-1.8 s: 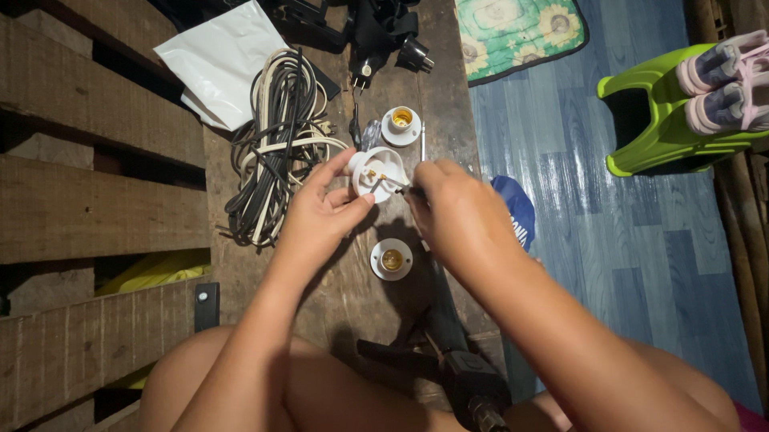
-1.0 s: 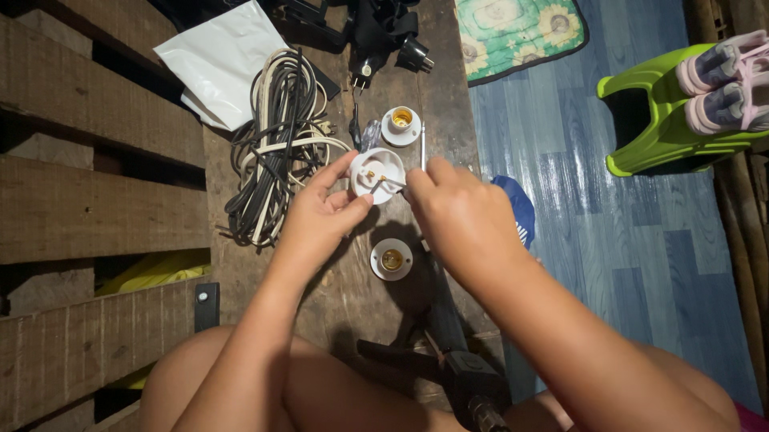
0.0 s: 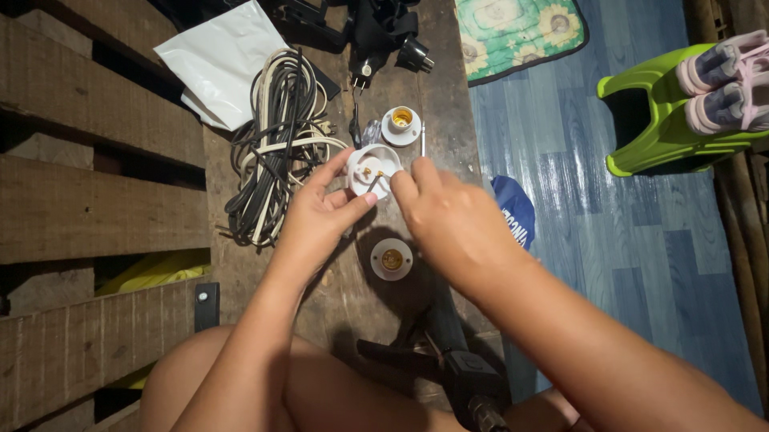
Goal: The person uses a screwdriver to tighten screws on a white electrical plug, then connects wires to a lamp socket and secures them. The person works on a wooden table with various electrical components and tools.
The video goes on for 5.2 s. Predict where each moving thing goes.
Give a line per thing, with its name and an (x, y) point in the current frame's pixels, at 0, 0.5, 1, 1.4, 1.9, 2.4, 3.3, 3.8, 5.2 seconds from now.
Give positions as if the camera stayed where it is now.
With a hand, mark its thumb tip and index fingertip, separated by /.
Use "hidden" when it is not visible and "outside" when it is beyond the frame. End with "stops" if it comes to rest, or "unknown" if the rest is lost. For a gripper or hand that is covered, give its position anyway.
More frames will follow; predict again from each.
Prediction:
white lamp socket: (374, 172) (383, 175) (375, 170) (375, 172) (370, 165) (365, 165) (353, 154) stops
small metal screwdriver: (388, 179) (401, 187) (397, 177) (395, 183) (395, 170) (384, 173) (402, 168) (382, 158) hidden
left hand: (372, 199)/(354, 150) (383, 204)/(364, 152) (373, 196)/(355, 149) (373, 197)/(353, 148) (370, 193)/(352, 151) (365, 192)/(349, 149) (356, 179)/(344, 141) stops
right hand: (422, 210)/(413, 193) (413, 199)/(423, 198) (433, 202)/(427, 188) (405, 187)/(421, 194) (435, 195)/(426, 179) (423, 211)/(415, 193) (419, 182)/(428, 171) (425, 175)/(406, 151) (399, 183)/(388, 160)

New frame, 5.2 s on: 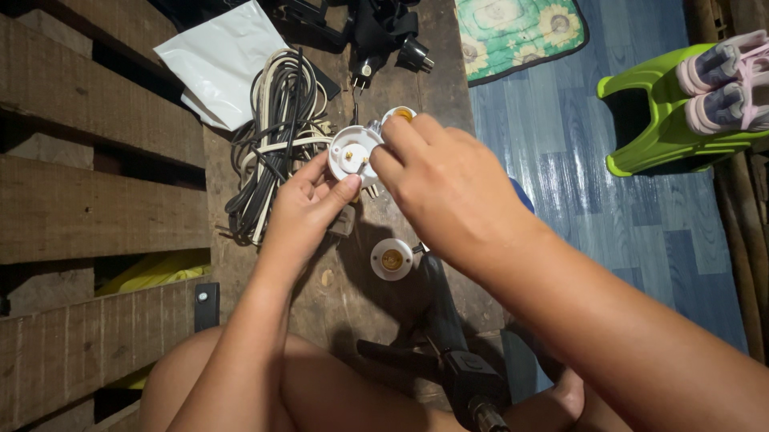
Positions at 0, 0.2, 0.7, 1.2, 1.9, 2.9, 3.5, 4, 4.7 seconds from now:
white lamp socket: (354, 156) (355, 156) (355, 157) (376, 166) (363, 166) (337, 177) (338, 177) (365, 209) (408, 189)
small metal screwdriver: hidden hidden (375, 161) (400, 179) (384, 175) (357, 183) (360, 183) (433, 171) hidden
left hand: (354, 178)/(347, 147) (354, 179)/(348, 148) (358, 185)/(345, 148) (374, 193)/(354, 144) (360, 192)/(346, 143) (305, 158)/(334, 145) (313, 162)/(333, 143) (335, 163)/(370, 170) (225, 156)/(216, 139)
right hand: (399, 183)/(388, 160) (401, 178)/(388, 155) (417, 186)/(409, 170) (411, 183)/(424, 195) (409, 201)/(414, 194) (369, 191)/(378, 195) (367, 182)/(374, 204) (392, 197)/(413, 186) (435, 180)/(427, 182)

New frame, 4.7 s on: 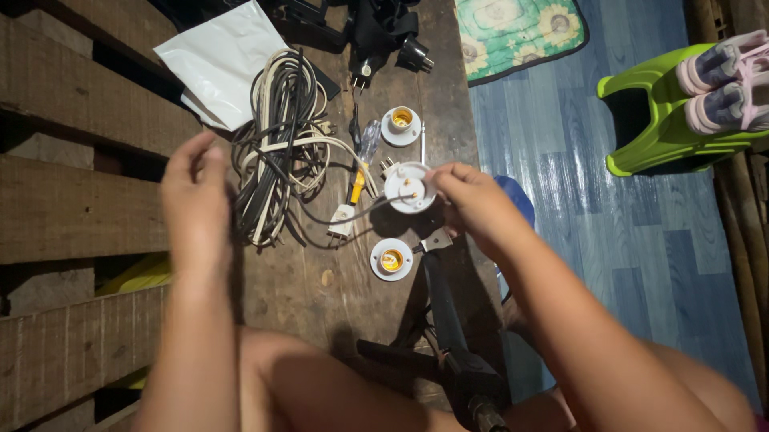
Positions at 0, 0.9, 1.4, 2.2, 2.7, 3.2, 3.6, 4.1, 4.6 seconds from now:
white lamp socket: (410, 188) (401, 203) (394, 209) (391, 216) (391, 216) (389, 203) (384, 204) (390, 217) (392, 212)
bundle of black and white cables: (279, 150) (249, 167) (269, 183) (280, 180) (280, 177) (238, 168) (229, 162) (273, 171) (277, 162)
left hand: (225, 155)/(217, 138) (66, 117)/(65, 114) (119, 149)/(117, 144) (262, 171)/(212, 143) (277, 203)/(261, 172) (208, 196)/(203, 183) (199, 188)/(191, 181) (271, 215)/(283, 217) (357, 218)/(360, 199)
right hand: (437, 179)/(429, 181) (418, 191)/(418, 196) (409, 194)/(413, 201) (403, 200)/(411, 206) (403, 203)/(410, 206) (408, 190)/(410, 195) (405, 195)/(407, 200) (403, 207)/(409, 208) (405, 202)/(409, 205)

